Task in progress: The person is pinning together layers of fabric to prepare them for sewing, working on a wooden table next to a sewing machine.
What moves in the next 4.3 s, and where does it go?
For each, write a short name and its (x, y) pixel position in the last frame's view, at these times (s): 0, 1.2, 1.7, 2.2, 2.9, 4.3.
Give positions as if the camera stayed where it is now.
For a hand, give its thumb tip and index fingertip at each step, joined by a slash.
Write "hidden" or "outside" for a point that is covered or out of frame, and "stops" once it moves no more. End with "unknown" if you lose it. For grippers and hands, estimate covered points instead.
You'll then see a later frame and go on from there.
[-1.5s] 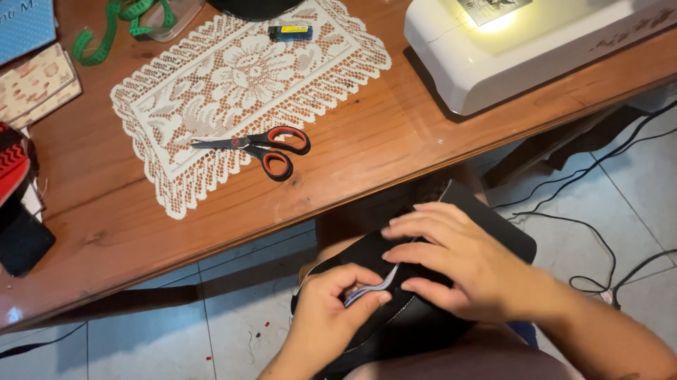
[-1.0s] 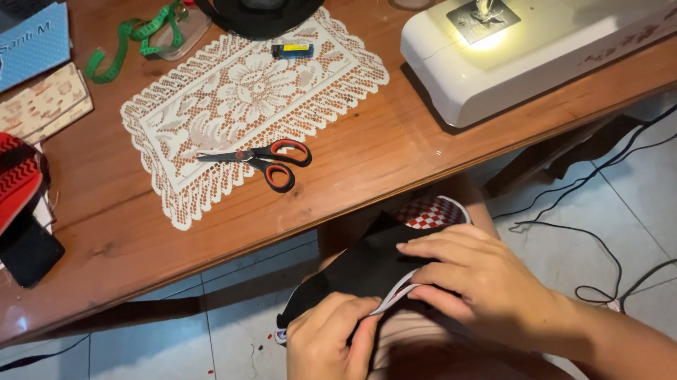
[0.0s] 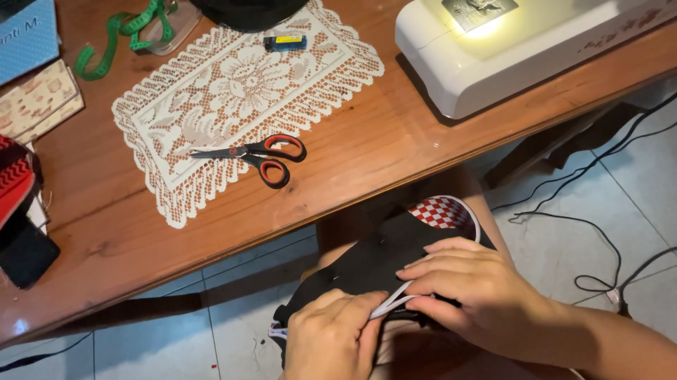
black fabric bag piece with checkered lining: (381, 269) (388, 270) (393, 266) (388, 266) (419, 291) (411, 281)
left hand: (375, 312)/(384, 295) (377, 316)/(385, 290) (380, 303)/(381, 280) (386, 308)/(393, 288) (399, 289)/(394, 294) (389, 276)/(378, 286)
right hand: (408, 302)/(410, 293) (406, 301)/(412, 287) (406, 299)/(411, 272) (411, 287)/(408, 268) (400, 270)/(399, 259) (344, 80)/(329, 84)

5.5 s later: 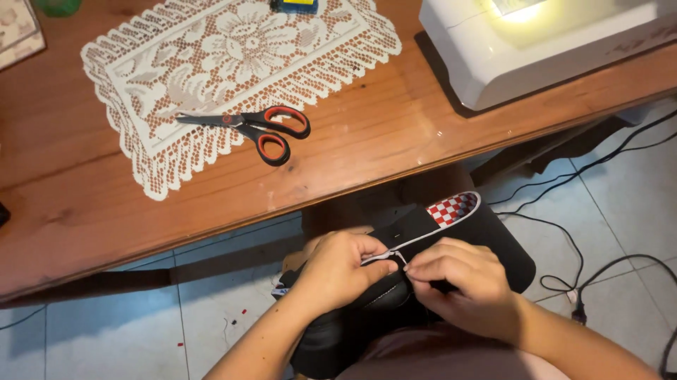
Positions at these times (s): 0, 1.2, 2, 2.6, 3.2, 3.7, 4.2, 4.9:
black fabric bag piece with checkered lining: (407, 280) (411, 275) (405, 281) (407, 284) (407, 289) (412, 283) (409, 293) (399, 274)
left hand: (394, 265)/(379, 272) (394, 270)/(385, 268) (395, 277)/(392, 273) (399, 279)/(385, 281) (395, 285)/(391, 283) (396, 271)/(385, 275) (381, 282)/(391, 279) (411, 325)/(400, 291)
right hand: (410, 275)/(414, 276) (403, 279)/(408, 285) (410, 274)/(408, 277) (416, 273)/(418, 273) (417, 277)/(419, 273) (419, 283)/(412, 266) (426, 278)/(443, 259) (421, 305)/(441, 287)

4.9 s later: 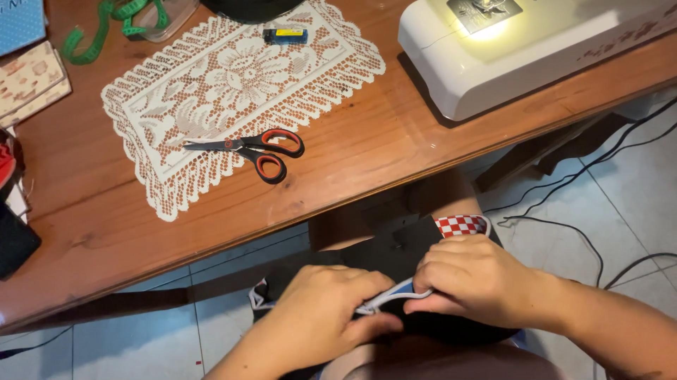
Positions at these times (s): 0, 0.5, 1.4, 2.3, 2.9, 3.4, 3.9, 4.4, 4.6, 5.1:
black fabric bag piece with checkered lining: (386, 280) (391, 283) (389, 288) (378, 291) (386, 287) (387, 301) (385, 300) (387, 300) stops
sewing pin: hidden hidden hidden hidden hidden hidden (400, 299) (400, 292) (400, 290) (400, 284)
left hand: (398, 328)/(389, 297) (375, 316)/(372, 305) (393, 315)/(396, 305) (395, 316)/(388, 310) (380, 297)/(379, 290) (385, 295)/(381, 295) (389, 294)/(387, 295) (390, 295)/(386, 294) (391, 297)/(382, 292) (391, 297)/(372, 297)
right hand: (407, 308)/(426, 291) (428, 304)/(438, 289) (423, 316)/(407, 280) (375, 198)/(381, 200) (333, 98)/(341, 94) (413, 301)/(409, 300) (409, 303)/(409, 303) (403, 302)/(401, 297) (405, 300)/(401, 290) (408, 284)/(410, 278)

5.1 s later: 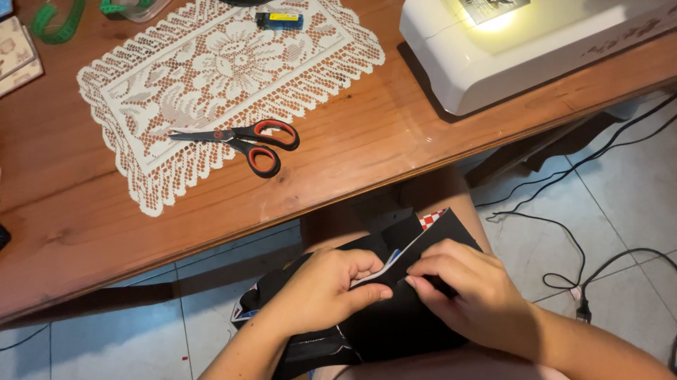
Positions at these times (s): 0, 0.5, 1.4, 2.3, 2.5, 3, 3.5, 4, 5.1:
black fabric bag piece with checkered lining: (389, 301) (390, 299) (388, 297) (328, 201) (335, 188) (343, 225) (420, 284) (408, 297) (443, 309)
left hand: (392, 292)/(371, 292) (384, 293)/(380, 296) (379, 306)/(384, 308) (183, 199)/(204, 162) (205, 189)/(213, 154) (221, 228)/(208, 190) (335, 312)/(329, 305) (346, 290)/(320, 291) (310, 341)/(283, 319)
right hand: (410, 280)/(412, 274) (410, 282)/(409, 282) (410, 310)/(392, 260) (622, 144)/(484, 100) (566, 281)/(499, 59) (454, 177)/(423, 161) (469, 237)/(477, 233) (486, 286)/(495, 285) (582, 299)/(640, 280)

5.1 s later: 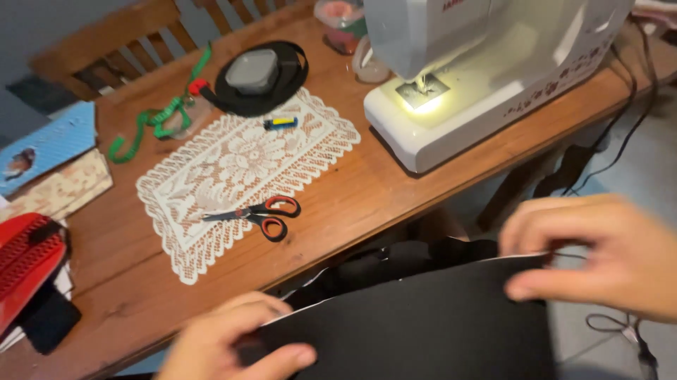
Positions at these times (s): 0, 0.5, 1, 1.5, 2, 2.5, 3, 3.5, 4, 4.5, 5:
black fabric bag piece with checkered lining: (407, 317) (312, 154) (331, 170) (335, 164) (330, 176) (280, 155) (277, 140) (265, 148) (255, 148) (265, 149) (268, 154)
left hand: (311, 355)/(291, 341) (254, 290)/(233, 287) (276, 269)/(242, 232) (280, 266)/(241, 233) (265, 284)/(239, 251) (204, 217)/(203, 211) (319, 233)/(294, 231) (249, 230)/(228, 230) (273, 218)/(277, 206) (272, 218)/(290, 206) (288, 224)/(289, 216)
right hand: (508, 295)/(548, 274) (450, 222)/(469, 190) (417, 208)/(432, 169) (427, 224)/(446, 178) (421, 225)/(436, 183) (352, 238)/(327, 203) (329, 188)/(311, 177) (309, 161)/(309, 160) (302, 169)/(294, 163) (297, 197)/(300, 195) (308, 203)/(312, 203)

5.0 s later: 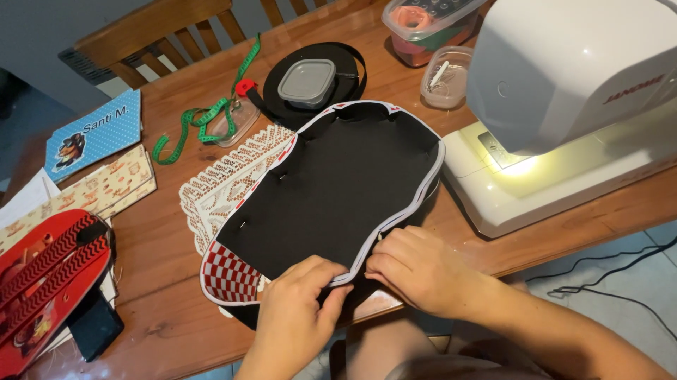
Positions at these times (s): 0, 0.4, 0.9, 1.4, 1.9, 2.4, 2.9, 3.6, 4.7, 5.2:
black fabric bag piece with checkered lining: (328, 203) (323, 201) (323, 206) (321, 201) (318, 205) (321, 215) (318, 219) (321, 214) (325, 220) (320, 214)
left hand: (344, 285)/(345, 275) (335, 286)/(335, 274) (332, 286)/(331, 274) (325, 291)/(329, 277) (316, 294)/(311, 273) (289, 340)/(285, 342) (282, 345)/(281, 336) (286, 337)/(288, 306) (268, 341)/(282, 322) (271, 342)/(283, 321)
right hand: (371, 270)/(373, 266) (420, 305)/(421, 297) (421, 304)/(412, 286) (375, 256)/(372, 246) (352, 279)/(350, 269) (364, 288)/(359, 273) (372, 284)/(363, 274) (363, 280)/(359, 277) (375, 269)/(358, 258) (306, 323)/(287, 304)

